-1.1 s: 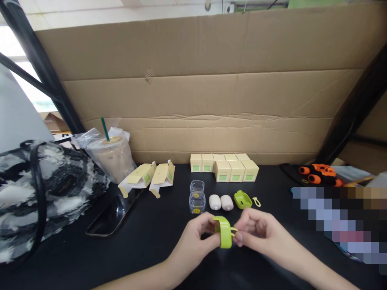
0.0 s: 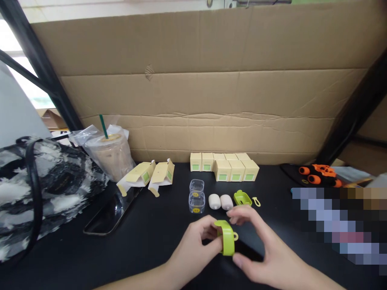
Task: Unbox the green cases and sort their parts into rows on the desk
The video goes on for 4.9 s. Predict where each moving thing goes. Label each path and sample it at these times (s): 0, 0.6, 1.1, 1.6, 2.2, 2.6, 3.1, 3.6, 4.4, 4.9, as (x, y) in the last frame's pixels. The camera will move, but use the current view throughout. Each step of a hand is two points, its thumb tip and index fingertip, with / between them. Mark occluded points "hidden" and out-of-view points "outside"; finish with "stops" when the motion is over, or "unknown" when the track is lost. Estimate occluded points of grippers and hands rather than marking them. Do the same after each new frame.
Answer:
green plastic lid: (226, 238) (275, 197) (255, 220) stops
yellow loop strap: (235, 237) (239, 236) (236, 243) (244, 253) (266, 202) (263, 203) stops
small yellow cardboard box: (222, 171) (222, 171) (222, 171) (222, 171) (222, 171) (222, 171) (222, 171) (219, 208) (205, 210) (212, 206)
left hand: (230, 241)/(228, 237) (237, 234)/(230, 227) (231, 238)/(224, 236) (243, 245)/(223, 228) (238, 244)/(229, 241) (232, 247)/(230, 245) (229, 249)/(231, 250) (217, 224)/(210, 186) (202, 220)/(207, 193) (207, 220)/(211, 213)
right hand: (235, 254)/(228, 225) (270, 204)/(262, 189) (267, 228)/(266, 232) (241, 261)/(229, 251) (260, 206)/(262, 201) (259, 195)/(256, 188) (220, 171)/(218, 163) (227, 213)/(221, 187) (231, 237)/(232, 226) (226, 219)/(224, 209)

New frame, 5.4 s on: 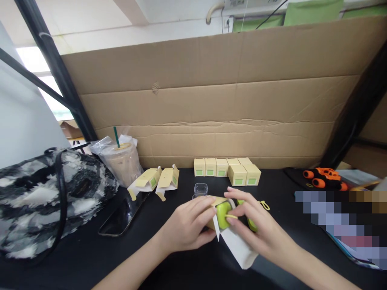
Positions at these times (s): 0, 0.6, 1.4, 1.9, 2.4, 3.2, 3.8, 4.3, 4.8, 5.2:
small yellow cardboard box: (213, 213) (196, 180) (214, 191) (213, 191) (209, 195) (214, 216) (223, 201) (149, 164) stops
green plastic lid: (223, 214) (229, 224) (230, 233) (230, 233) (230, 233) (230, 233) (230, 233) (230, 233) (230, 233) (226, 233)
clear plastic container: hidden (229, 237) (229, 247) stops
yellow loop strap: (231, 217) (236, 215) (231, 228) stops
left hand: (215, 231)/(223, 214) (191, 183)/(181, 170) (212, 192)/(203, 187) (211, 192)/(201, 186) (204, 188)/(199, 189) (220, 205)/(204, 191) (215, 233)/(221, 207) (137, 172)/(146, 163) (140, 176)/(141, 166) (174, 185)/(178, 177)
right hand: (233, 220)/(230, 221) (237, 217)/(236, 221) (238, 212)/(226, 209) (237, 211)/(225, 208) (233, 229)/(221, 232) (232, 251)/(215, 249) (244, 211)/(230, 205) (240, 205)/(228, 200) (236, 222)/(228, 223) (230, 232)/(228, 233)

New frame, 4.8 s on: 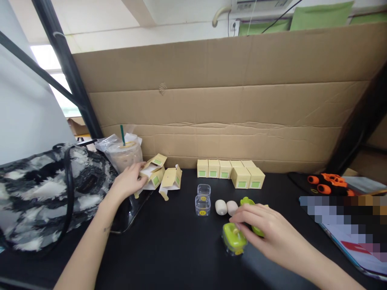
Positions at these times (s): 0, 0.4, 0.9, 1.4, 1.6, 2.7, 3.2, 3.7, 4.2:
green plastic lid: (233, 235) (230, 234) (221, 242) (238, 219) (243, 211) (223, 222) (227, 237) (225, 237) (232, 241)
clear plastic container: (233, 249) (231, 248) (220, 255) (213, 236) (202, 225) (201, 213) stops
white rounded case: hidden hidden hidden (231, 225) (236, 217) (215, 221) (219, 243) (223, 249) (223, 249)
yellow loop strap: (235, 230) (234, 230) (225, 234) (250, 212) (255, 205) (236, 220) (232, 220) (229, 220) hidden
left hand: (144, 175)/(145, 165) (178, 185)/(182, 177) (225, 268)/(219, 233) (211, 255)/(210, 229) (203, 242)/(203, 218) (217, 213)/(225, 231) (237, 256)/(221, 226) (237, 253)/(224, 231) (232, 264)/(224, 238)
right hand: (239, 224)/(232, 224) (234, 234)/(231, 235) (225, 236)/(223, 240) (249, 214)/(243, 214) (257, 208)/(251, 209) (237, 236)/(232, 220) (235, 253)/(222, 232) (242, 257)/(219, 238) (239, 264)/(223, 231)

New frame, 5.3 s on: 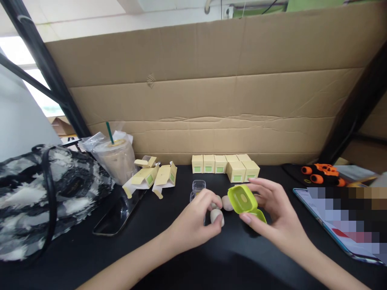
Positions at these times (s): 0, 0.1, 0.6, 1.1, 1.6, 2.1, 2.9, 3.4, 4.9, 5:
green plastic lid: (242, 199) (238, 203) (222, 211) (221, 219) (221, 221) (228, 233) (280, 204) (265, 219) (261, 218) (261, 218)
yellow loop strap: hidden hidden (234, 209) (231, 217) hidden hidden (221, 208) (228, 218) (267, 200) (267, 200)
left hand: (221, 219)/(224, 212) (225, 215)/(226, 215) (229, 213)/(227, 214) (232, 221)/(227, 220) (227, 225)/(224, 226) (234, 229)/(225, 227) (221, 210)/(214, 211) (225, 219)/(220, 221) outside outside
right hand: (243, 212)/(248, 185) (237, 217)/(242, 193) (234, 214)/(229, 206) (231, 220)/(232, 222) (227, 225)/(233, 228) (227, 242)/(215, 218) (278, 211)/(272, 194) (268, 226)/(258, 204) (264, 184)/(263, 186) (260, 178)/(257, 175)

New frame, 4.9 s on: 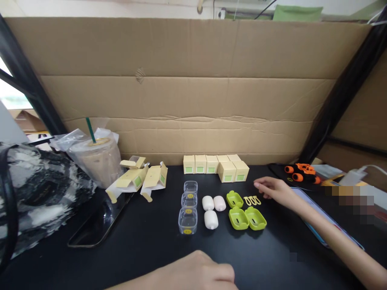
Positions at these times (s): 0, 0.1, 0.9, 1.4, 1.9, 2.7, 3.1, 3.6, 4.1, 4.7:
small yellow cardboard box: (227, 172) (227, 172) (226, 182) (221, 215) (217, 212) (212, 204) (214, 208) (206, 197) (205, 195) (210, 199)
green plastic lid: hidden hidden hidden hidden hidden (218, 212) (218, 211) (219, 210) (254, 199) hidden
left hand: outside outside (214, 229)/(220, 206) (214, 229)/(221, 203) (213, 226)/(216, 200) (205, 219)/(210, 218) (211, 222)/(215, 222) (199, 210)/(209, 205) (195, 201)/(202, 193) (203, 210)/(212, 209)
right hand: (253, 184)/(252, 186) (250, 178)/(247, 175) (231, 190)/(225, 172) (231, 218)/(224, 202) (233, 216)/(232, 211) (229, 237)/(222, 229) (229, 218)/(223, 215) (232, 219)/(226, 220) (258, 191)/(258, 194) (223, 213)/(214, 206)

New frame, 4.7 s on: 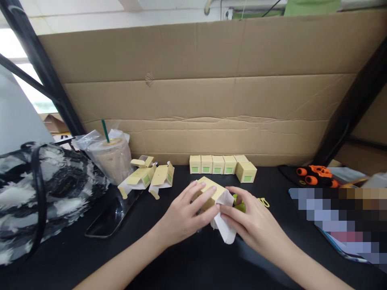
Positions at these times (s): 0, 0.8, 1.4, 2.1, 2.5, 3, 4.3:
small yellow cardboard box: (215, 199) (184, 167) (194, 174) (206, 196) (206, 197) (203, 210) (158, 165)
left hand: (208, 210)/(217, 209) (186, 177)/(174, 161) (193, 182)/(180, 165) (203, 186)/(206, 188) (203, 185)/(210, 192) (211, 196)/(209, 191) (158, 173)/(159, 177)
right hand: (229, 213)/(219, 206) (202, 259)/(201, 265) (222, 222)/(217, 219) (228, 220)/(220, 220) (233, 221)/(215, 217) (227, 231)/(224, 236) (249, 213)/(240, 211)

